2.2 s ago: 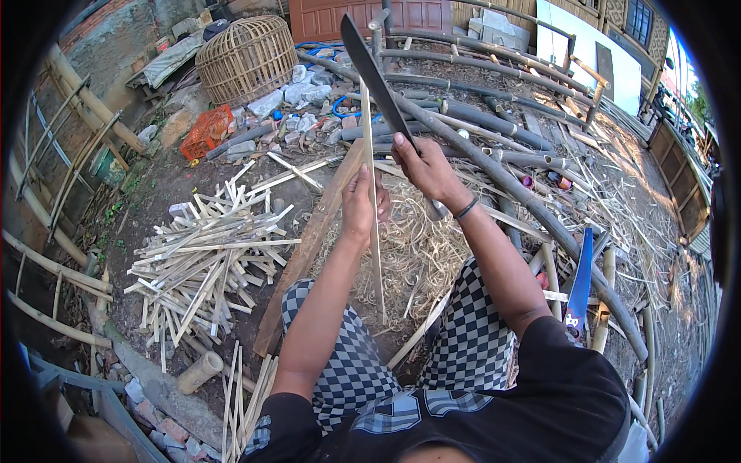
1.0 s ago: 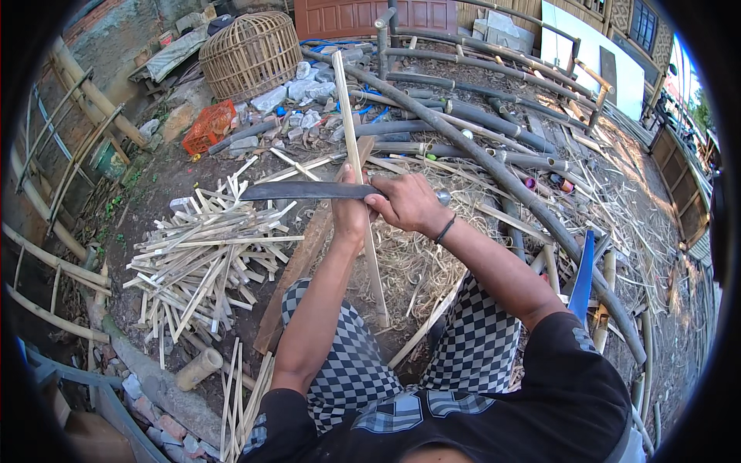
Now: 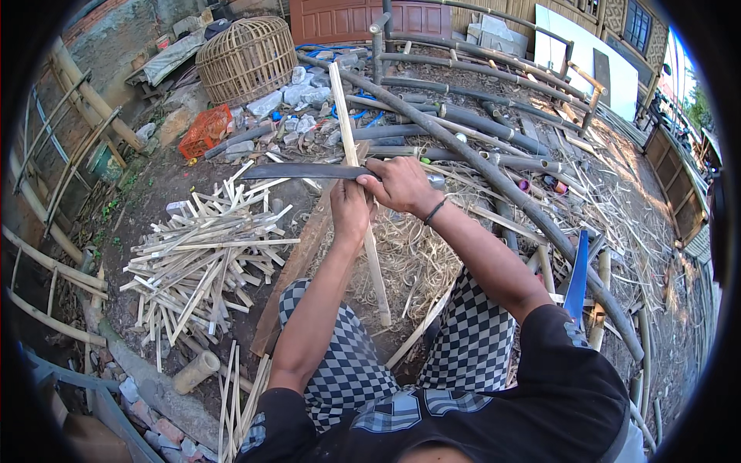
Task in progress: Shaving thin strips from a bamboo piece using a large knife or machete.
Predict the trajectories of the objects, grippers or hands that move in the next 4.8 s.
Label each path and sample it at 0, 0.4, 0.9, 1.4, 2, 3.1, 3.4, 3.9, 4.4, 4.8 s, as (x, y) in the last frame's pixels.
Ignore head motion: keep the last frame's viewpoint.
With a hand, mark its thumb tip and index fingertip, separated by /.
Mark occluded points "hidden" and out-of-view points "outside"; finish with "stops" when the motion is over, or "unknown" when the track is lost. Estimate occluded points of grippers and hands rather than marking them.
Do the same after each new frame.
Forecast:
machete with dark blade: (339, 171) (347, 157) (368, 86) (365, 70) (371, 38) (415, 113) (364, 135) (347, 190) stops
long pale bamboo strip: (359, 194) (370, 193) (388, 192) (384, 189) (385, 183) (385, 189) (372, 189) (365, 192) stops
left hand: (349, 165)/(368, 180) (362, 168)/(376, 186) (378, 173)/(388, 199) (379, 178)/(388, 201) (379, 175)/(389, 203) (375, 167)/(387, 193) (361, 162)/(375, 187) (358, 167)/(372, 187) (356, 168)/(371, 187) (351, 168)/(369, 184)
right hand: (360, 177)/(379, 175) (374, 157)/(387, 161) (391, 105)/(401, 119) (391, 79)/(400, 95) (395, 54)/(397, 63) (388, 140)/(400, 149) (386, 154)/(395, 168) (368, 192)/(385, 179) stops

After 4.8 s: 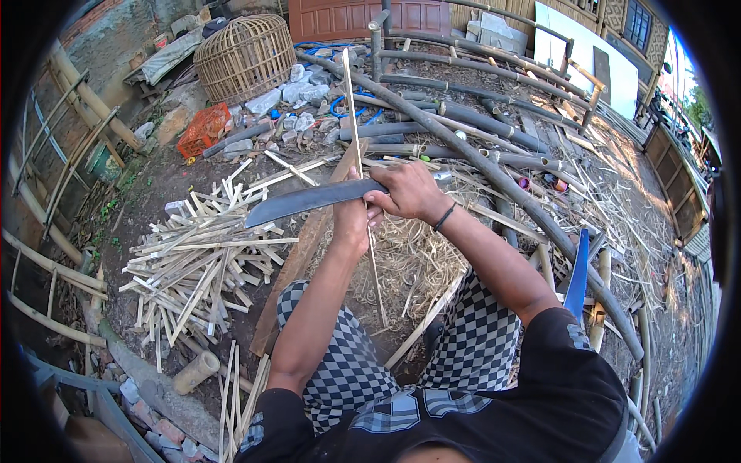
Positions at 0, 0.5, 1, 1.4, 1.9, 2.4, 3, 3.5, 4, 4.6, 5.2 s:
machete with dark blade: (347, 191) (351, 150) (381, 72) (356, 88) (353, 45) (335, 46) (343, 86) (378, 3) (426, 99) (411, 103) (354, 156)
long pale bamboo strip: (362, 189) (373, 186) (397, 191) (377, 185) (375, 180) (372, 176) (372, 176) (388, 177) (379, 168) (370, 171) (365, 182)
left hand: (352, 166)/(370, 182) (367, 166)/(380, 184) (387, 170)/(397, 196) (368, 162)/(378, 191) (367, 163)/(380, 191) (361, 163)/(376, 191) (359, 159)/(376, 188) (376, 165)/(392, 195) (367, 162)/(391, 183) (372, 166)/(384, 170) (369, 162)/(376, 175)
right hand: (365, 192)/(386, 182) (373, 157)/(390, 155) (399, 90)/(404, 108) (380, 99)/(392, 108) (376, 65)/(382, 77) (362, 48)/(372, 62) (363, 88)/(376, 94) (396, 23)/(401, 43) (429, 97)/(422, 133) (405, 115)/(406, 144) (385, 161)/(390, 157)

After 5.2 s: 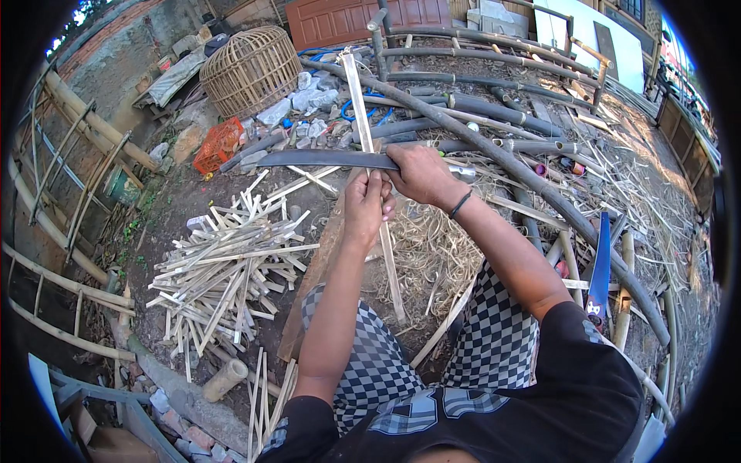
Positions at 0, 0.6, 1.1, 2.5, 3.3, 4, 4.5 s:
machete with dark blade: (361, 160) (368, 124) (358, 167) (370, 133) (388, 72) (461, 69) (436, 90)
long pale bamboo strip: (374, 185) (388, 205) (380, 207) (378, 205) (388, 197) (400, 183) (389, 172)
left hand: (376, 165)/(384, 177) (384, 173)/(391, 185) (378, 173)/(384, 178) (382, 177)/(385, 186) (391, 180)/(392, 193) (400, 180)/(406, 192) (393, 163)/(399, 169)
right hand: (392, 162)/(397, 158) (397, 135)/(399, 136) (390, 158)/(390, 158) (404, 132)/(406, 132) (409, 99)/(413, 97) (428, 69)/(419, 81) (409, 96)/(396, 109)

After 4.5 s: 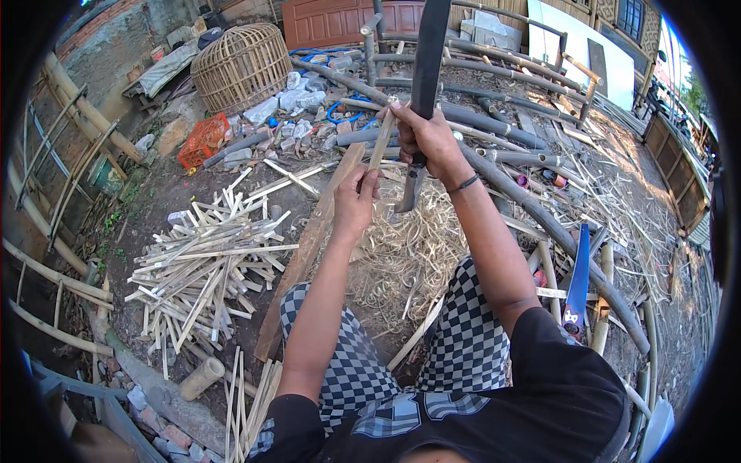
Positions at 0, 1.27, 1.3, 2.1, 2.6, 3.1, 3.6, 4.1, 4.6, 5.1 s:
machete with dark blade: (423, 98) (410, 106) (408, 106) (387, 121) (368, 136) (385, 133) (383, 157) (350, 178) (340, 176) (337, 182)
long pale bamboo strip: (370, 176) (338, 163) (338, 164) (349, 200) (355, 193) (341, 180) (327, 197) (332, 200) (338, 197) (331, 195)
left hand: (375, 168)/(380, 173) (339, 161)/(342, 162) (339, 161)/(340, 161) (326, 160)/(336, 153) (344, 165)/(350, 158) (337, 168)/(337, 162) (309, 164)/(305, 170) (303, 165)/(297, 153) (319, 168)/(313, 159) (314, 165)/(309, 161)
right hand: (395, 102)/(381, 115) (402, 110)/(401, 127) (399, 111)/(400, 131) (378, 132)/(395, 154) (365, 147)/(376, 159) (371, 140)/(380, 162) (377, 162)/(380, 161) (350, 181)/(348, 172) (340, 181)/(345, 170) (337, 186)/(343, 177)

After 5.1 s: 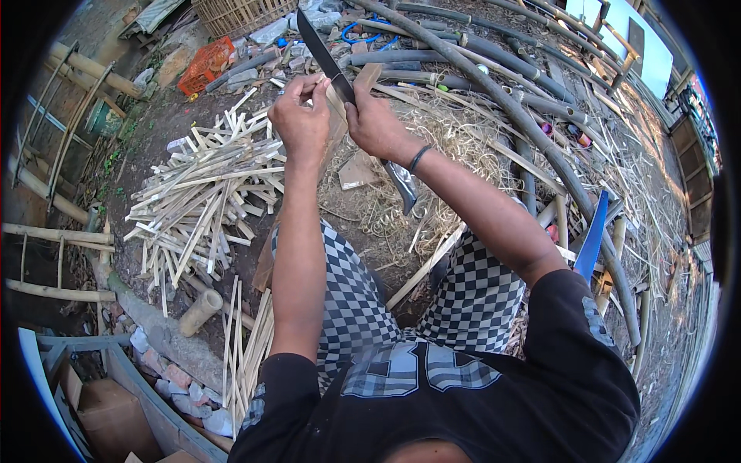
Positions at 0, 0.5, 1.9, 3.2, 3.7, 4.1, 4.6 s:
machete with dark blade: (348, 100) (346, 110) (317, 124) (325, 146) (315, 148) (332, 153) (355, 165)
long pale bamboo strip: (342, 113) (337, 114) (299, 128) (294, 132) (292, 138) (296, 134) (301, 131)
left hand: (324, 80)/(318, 75) (320, 83)/(312, 79) (253, 68)/(275, 82) (229, 90)/(240, 96) (223, 98)/(236, 101) (232, 90)/(241, 95) (233, 88)/(242, 92)
right hand: (349, 103)/(356, 94) (349, 113)/(354, 104) (318, 134)/(325, 124) (330, 165)/(331, 153) (331, 169)/(332, 158) (342, 176)/(344, 166) (357, 183)/(360, 174)

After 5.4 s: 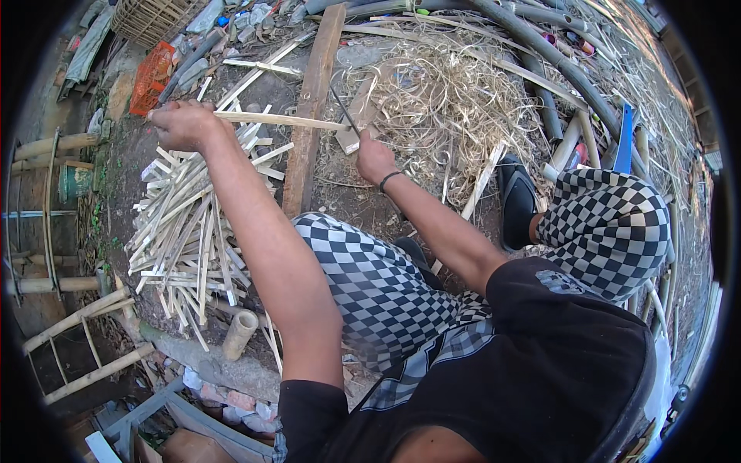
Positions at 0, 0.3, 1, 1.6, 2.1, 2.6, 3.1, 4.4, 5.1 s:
machete with dark blade: (357, 131) (364, 131) (374, 139) (378, 144) (380, 140) (306, 58) (300, 49) (323, 58) (329, 81)
long pale bamboo strip: (262, 118) (266, 115) (266, 115) (262, 116) (275, 95) (292, 92) (297, 96) (285, 91) (289, 89)
left hand: (161, 103)/(175, 102) (162, 99)/(177, 98) (161, 101)/(179, 99) (161, 103)/(177, 102) (205, 64)/(213, 54) (248, 47)/(242, 39) (264, 42)/(253, 33) (258, 34)/(251, 27) (252, 20)/(249, 15)
right hand: (367, 148)/(366, 136) (373, 148)/(373, 137) (379, 153)/(378, 140) (385, 157)/(387, 149) (380, 144)/(386, 135) (309, 73)/(316, 52) (302, 69)/(305, 47) (325, 87)/(330, 71) (326, 87)/(328, 70)

